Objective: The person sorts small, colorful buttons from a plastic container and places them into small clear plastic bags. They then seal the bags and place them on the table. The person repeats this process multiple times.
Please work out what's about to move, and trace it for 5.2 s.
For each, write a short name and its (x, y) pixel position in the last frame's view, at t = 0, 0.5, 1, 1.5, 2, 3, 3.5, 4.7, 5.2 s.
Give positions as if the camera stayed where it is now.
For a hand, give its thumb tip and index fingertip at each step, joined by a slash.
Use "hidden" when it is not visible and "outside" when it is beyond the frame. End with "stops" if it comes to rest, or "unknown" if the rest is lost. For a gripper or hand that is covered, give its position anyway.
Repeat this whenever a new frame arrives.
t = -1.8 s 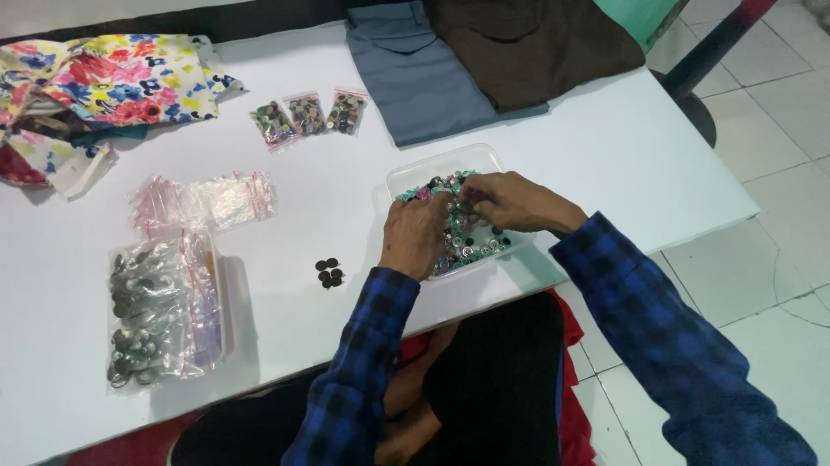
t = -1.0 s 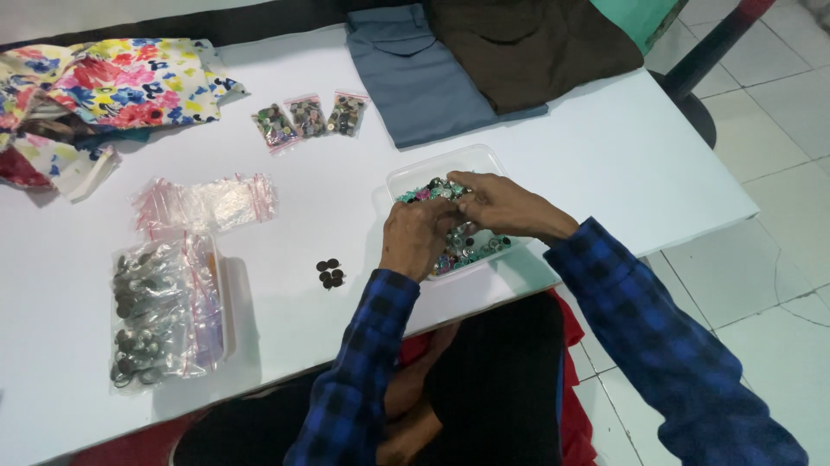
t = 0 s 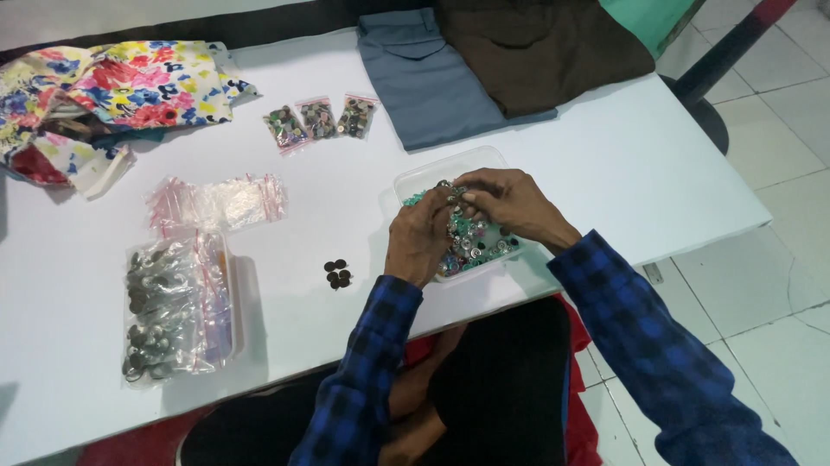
small clear zip bag: hidden hidden hidden hidden hidden hidden (264, 203) (304, 229) (326, 224)
left hand: (445, 210)/(450, 200) (438, 213)/(442, 209) (321, 298)/(318, 298) (329, 300)/(328, 293) (330, 302)/(321, 293) (280, 270)/(282, 251) (275, 263)/(263, 232) (288, 227)/(276, 226) (321, 233)/(298, 227)
right hand: (468, 198)/(454, 183) (451, 201)/(443, 189) (358, 287)/(352, 287) (342, 292)/(341, 286) (348, 296)/(351, 276) (306, 251)/(302, 246) (271, 220)/(271, 215) (307, 221)/(308, 204) (333, 238)/(337, 233)

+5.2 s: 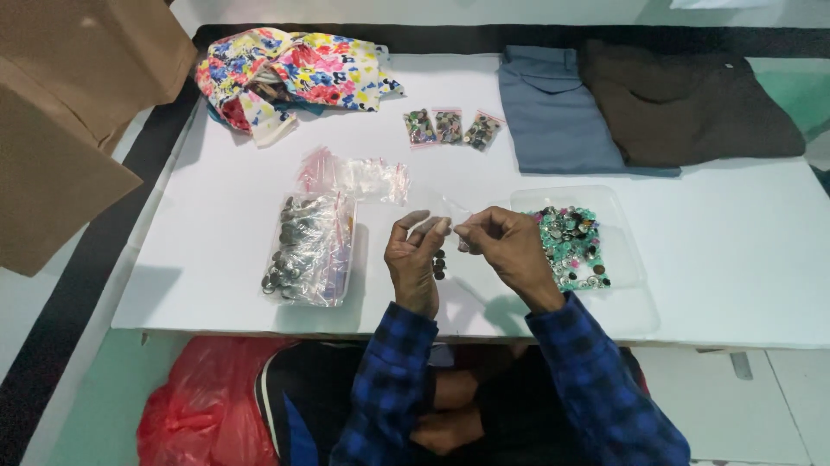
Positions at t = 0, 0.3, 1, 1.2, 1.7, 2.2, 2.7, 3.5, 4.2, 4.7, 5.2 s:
small clear zip bag: (453, 217) (454, 218) (450, 219) (443, 227) (455, 218) (467, 232) (463, 252) (412, 251) (403, 256) (408, 259) (415, 255)
left hand: (447, 223)/(427, 213) (465, 225)/(452, 219) (460, 229)/(452, 223) (452, 224)/(441, 227) (436, 235)/(445, 212) (456, 233)/(470, 212) (454, 269)/(465, 247) (398, 249)/(398, 239) (391, 248)/(389, 243) (402, 245)/(399, 239) (408, 248)/(404, 245)
right hand: (456, 230)/(460, 227) (465, 223)/(462, 222) (460, 227)/(452, 200) (460, 234)/(450, 202) (462, 241)/(446, 232) (483, 241)/(473, 236) (484, 261)/(468, 262) (434, 257)/(413, 245) (446, 256)/(434, 250) (443, 230)/(429, 223) (424, 234)/(409, 220)

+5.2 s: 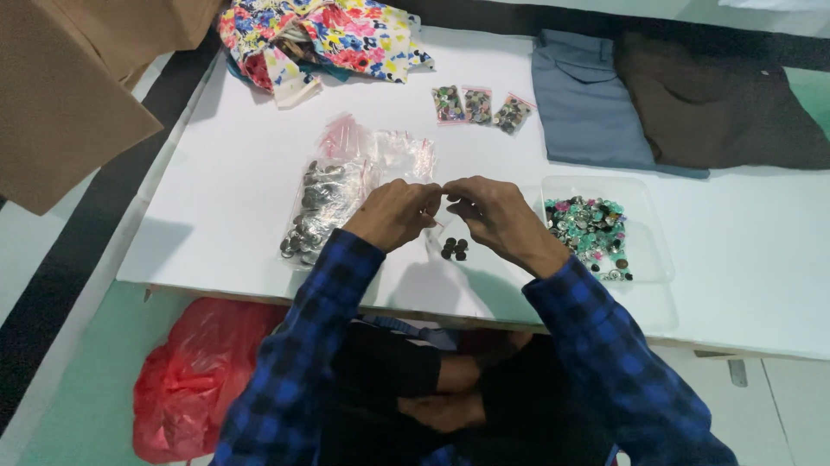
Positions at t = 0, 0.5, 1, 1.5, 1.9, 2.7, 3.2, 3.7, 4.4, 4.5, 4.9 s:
small clear zip bag: (438, 229) (420, 225) (422, 224) (420, 224) (420, 224) (431, 231) (428, 224) (440, 229) (427, 225) stops
bunch of dark round buttons: (454, 249) (452, 251) (453, 250) (453, 250) (453, 252) (453, 252) (451, 251) (445, 250) (446, 248) (447, 247) (470, 240)
left hand: (431, 221)/(428, 218) (412, 219)/(409, 214) (412, 218)/(409, 213) (411, 218)/(408, 213) (409, 219)/(407, 213) (423, 222)/(421, 215) (417, 221)/(415, 213) (429, 224)/(428, 219) (415, 221)/(412, 213) stops
right hand: (452, 207)/(438, 191) (469, 245)/(450, 244) (467, 243)/(446, 243) (462, 239)/(455, 243) (468, 238)/(457, 233) (458, 204)/(446, 186) (465, 252)/(454, 245) (444, 209)/(442, 192) (450, 256)/(441, 250) (451, 255)/(445, 250) (462, 245)/(458, 237)

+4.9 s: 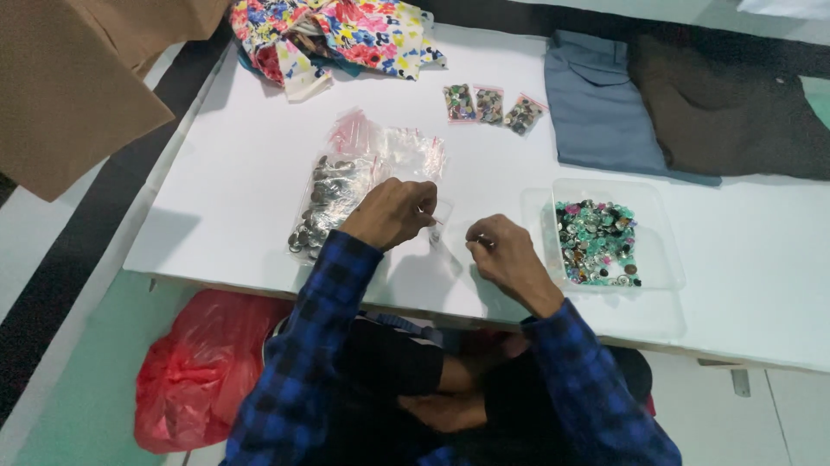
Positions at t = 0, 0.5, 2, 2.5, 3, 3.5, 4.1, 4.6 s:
small clear zip bag: (437, 225) (450, 228) (459, 235) (455, 240) (454, 228) (453, 220) (446, 203) (451, 212)
bunch of dark round buttons: (481, 241) (449, 239) (458, 244) (454, 250) (452, 242) (451, 228) stops
left hand: (424, 222)/(424, 216) (444, 225)/(443, 217) (458, 226)/(459, 219) (452, 229)/(451, 220) (459, 235)/(450, 204) (473, 239)/(462, 221) (456, 208)/(447, 199) (461, 211)/(454, 207)
right hand: (472, 245)/(469, 237) (459, 213)/(449, 192) (474, 222)/(465, 219) (467, 227)/(458, 230) (468, 215)/(461, 215) (472, 208)/(464, 206) (449, 234)/(448, 221) (461, 213)/(474, 187)

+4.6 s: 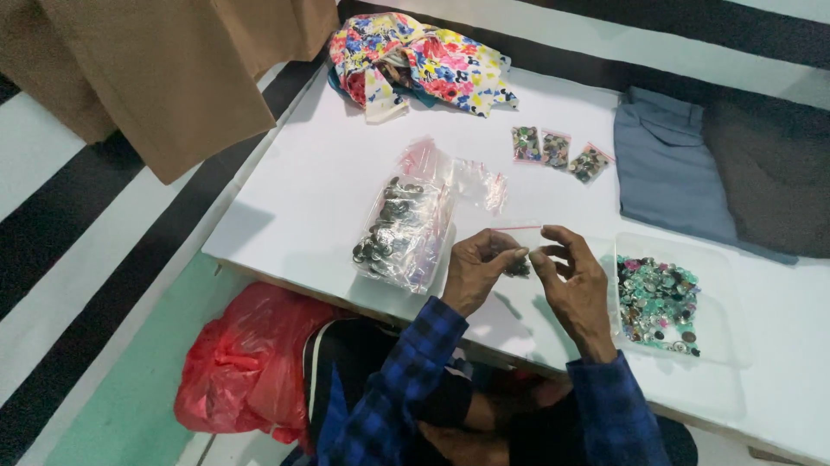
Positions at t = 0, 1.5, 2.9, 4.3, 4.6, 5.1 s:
small clear zip bag: (517, 250) (424, 197) stops
bunch of dark round buttons: (517, 267) (408, 197) (415, 190) stops
left hand: (529, 251)/(522, 245) (413, 177)/(403, 166) (411, 195)/(412, 181) (414, 220)/(418, 197) stops
right hand: (532, 253)/(546, 230) (428, 207)/(447, 182) (403, 234)/(426, 201) (412, 234)/(422, 202) stops

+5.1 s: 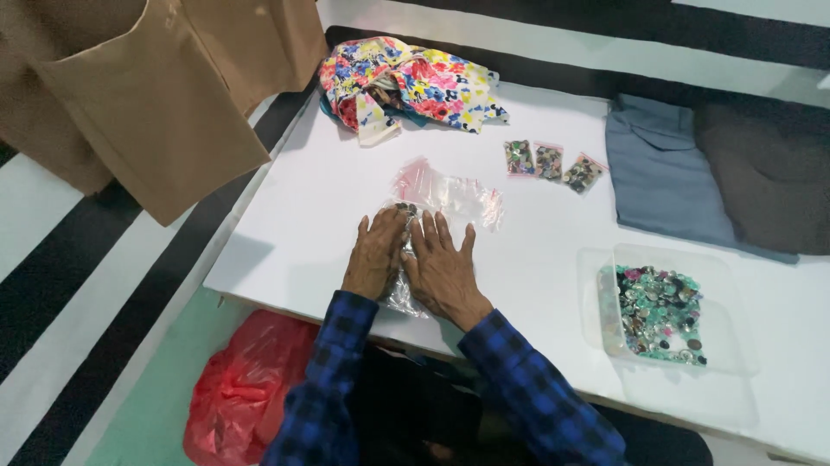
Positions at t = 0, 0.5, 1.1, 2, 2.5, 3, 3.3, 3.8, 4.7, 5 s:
left hand: (405, 240)/(407, 218) (397, 222)/(401, 209) (387, 224)/(394, 218) (645, 305)/(657, 298) (616, 300)/(622, 298) (622, 304)/(622, 300) (632, 296)/(640, 293) (640, 287)/(639, 275) (642, 294)/(650, 286) (637, 294)/(646, 292)
right hand: (402, 256)/(413, 224) (404, 252)/(413, 224) (397, 255)/(410, 223) (674, 294)/(653, 286) (676, 319)/(667, 299) (654, 315)/(649, 296) (668, 296)/(664, 278) (673, 290)/(671, 276) (679, 293)/(667, 285) (663, 315)/(660, 307)

